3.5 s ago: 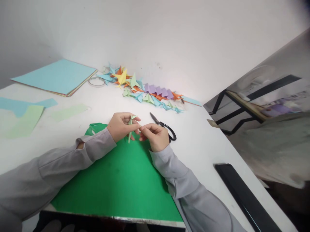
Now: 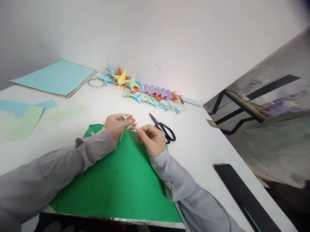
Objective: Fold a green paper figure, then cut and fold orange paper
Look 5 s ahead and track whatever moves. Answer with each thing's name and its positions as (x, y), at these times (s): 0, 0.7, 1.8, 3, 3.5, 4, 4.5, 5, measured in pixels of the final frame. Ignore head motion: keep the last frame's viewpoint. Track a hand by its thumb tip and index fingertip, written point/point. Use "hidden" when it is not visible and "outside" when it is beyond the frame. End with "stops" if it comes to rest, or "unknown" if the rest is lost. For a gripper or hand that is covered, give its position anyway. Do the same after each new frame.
light green folded paper airplane: (126, 127) (131, 129) (132, 130) (133, 133) (133, 133) (132, 132) (130, 123) (139, 122)
left hand: (134, 120)/(133, 117) (139, 121)/(132, 119) (139, 125)/(134, 124) (140, 129)/(136, 126) (140, 128)/(135, 125) (139, 127)/(134, 125) (137, 122)/(131, 119) (130, 107)/(135, 114)
right hand: (136, 129)/(137, 134) (134, 130)/(133, 135) (139, 128)/(137, 130) (139, 131)/(138, 133) (140, 130)/(139, 129) (140, 130)/(138, 129) (135, 130)/(134, 134) (147, 118)/(147, 125)

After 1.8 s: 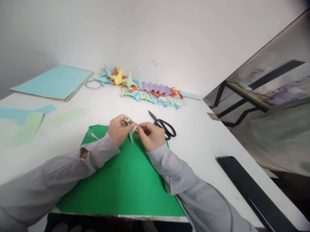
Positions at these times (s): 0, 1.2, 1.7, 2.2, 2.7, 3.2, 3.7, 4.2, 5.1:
light green folded paper airplane: (131, 130) (133, 133) (132, 133) (132, 132) (129, 123) (138, 121) (146, 126) (144, 132) (143, 127)
left hand: (138, 124)/(133, 123) (140, 129)/(135, 126) (139, 127)/(133, 125) (138, 127)/(133, 124) (136, 121)/(129, 119) (127, 107)/(133, 114) (143, 128)/(142, 127) (143, 129)/(140, 126) (139, 120)/(133, 122)
right hand: (139, 127)/(136, 129) (139, 130)/(138, 132) (140, 129)/(138, 128) (140, 129)/(137, 128) (134, 130)/(134, 133) (145, 117)/(146, 124) (150, 117)/(153, 122) (149, 121)/(150, 124) (149, 118)/(151, 123)

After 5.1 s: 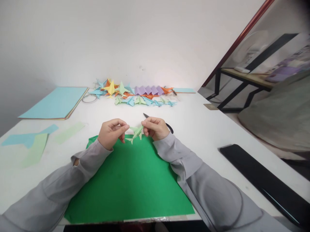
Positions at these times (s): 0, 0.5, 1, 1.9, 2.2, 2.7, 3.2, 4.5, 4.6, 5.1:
light green folded paper airplane: (137, 131) (137, 133) (138, 140) (137, 139) (136, 137) (137, 137) (137, 139) (129, 133) stops
left hand: (131, 126)/(127, 128) (131, 128)/(124, 133) (132, 131)/(127, 134) (138, 138)/(141, 140) (138, 137)/(140, 139) (138, 138)/(139, 140) (142, 139)/(142, 141) (134, 131)/(134, 134) (133, 132)/(133, 134) (134, 132)/(134, 131)
right hand: (140, 122)/(144, 126) (141, 123)/(143, 126) (139, 129)/(142, 130) (139, 127)/(141, 129) (135, 130)/(138, 132) (136, 129)/(137, 133) (135, 130)/(137, 134) (134, 140)/(132, 141) (134, 140)/(131, 141) (134, 136)/(131, 137)

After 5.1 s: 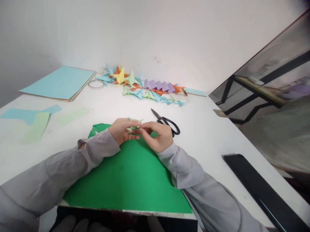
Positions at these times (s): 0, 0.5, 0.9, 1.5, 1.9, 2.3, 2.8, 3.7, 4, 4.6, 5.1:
light green folded paper airplane: (135, 125) (135, 123) (135, 123) (135, 119) (135, 118) (136, 118) (136, 116) (135, 116) (136, 115) (138, 116) (139, 117)
right hand: (142, 129)/(139, 129) (143, 126)/(141, 126) (145, 126)/(140, 127) (145, 129)/(139, 127) (144, 128)/(139, 128) (140, 126)/(143, 126) (140, 125)/(143, 124) (139, 126)/(141, 123) (138, 126)/(140, 124) (141, 126)/(144, 125) (141, 127)/(146, 123)

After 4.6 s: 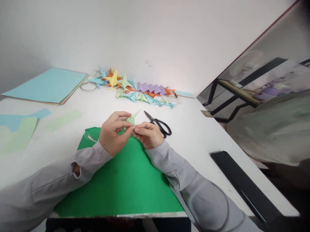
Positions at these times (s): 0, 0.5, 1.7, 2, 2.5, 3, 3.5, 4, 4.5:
left hand: (133, 127)/(135, 126) (133, 128)/(136, 128) (133, 127)/(136, 128) (132, 126)/(136, 128) (132, 126)/(134, 127) (133, 128)/(136, 130) (132, 124)/(132, 124) (135, 124)/(130, 124) (136, 125)/(130, 125)

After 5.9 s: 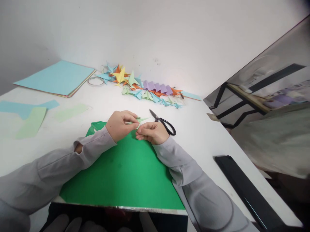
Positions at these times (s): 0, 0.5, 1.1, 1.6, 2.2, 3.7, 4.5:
left hand: (139, 125)/(140, 125) (140, 128)/(142, 128) (138, 122)/(138, 120) (138, 121)/(137, 121) (139, 122)/(136, 121) (141, 123)/(135, 115) (142, 126)/(138, 119)

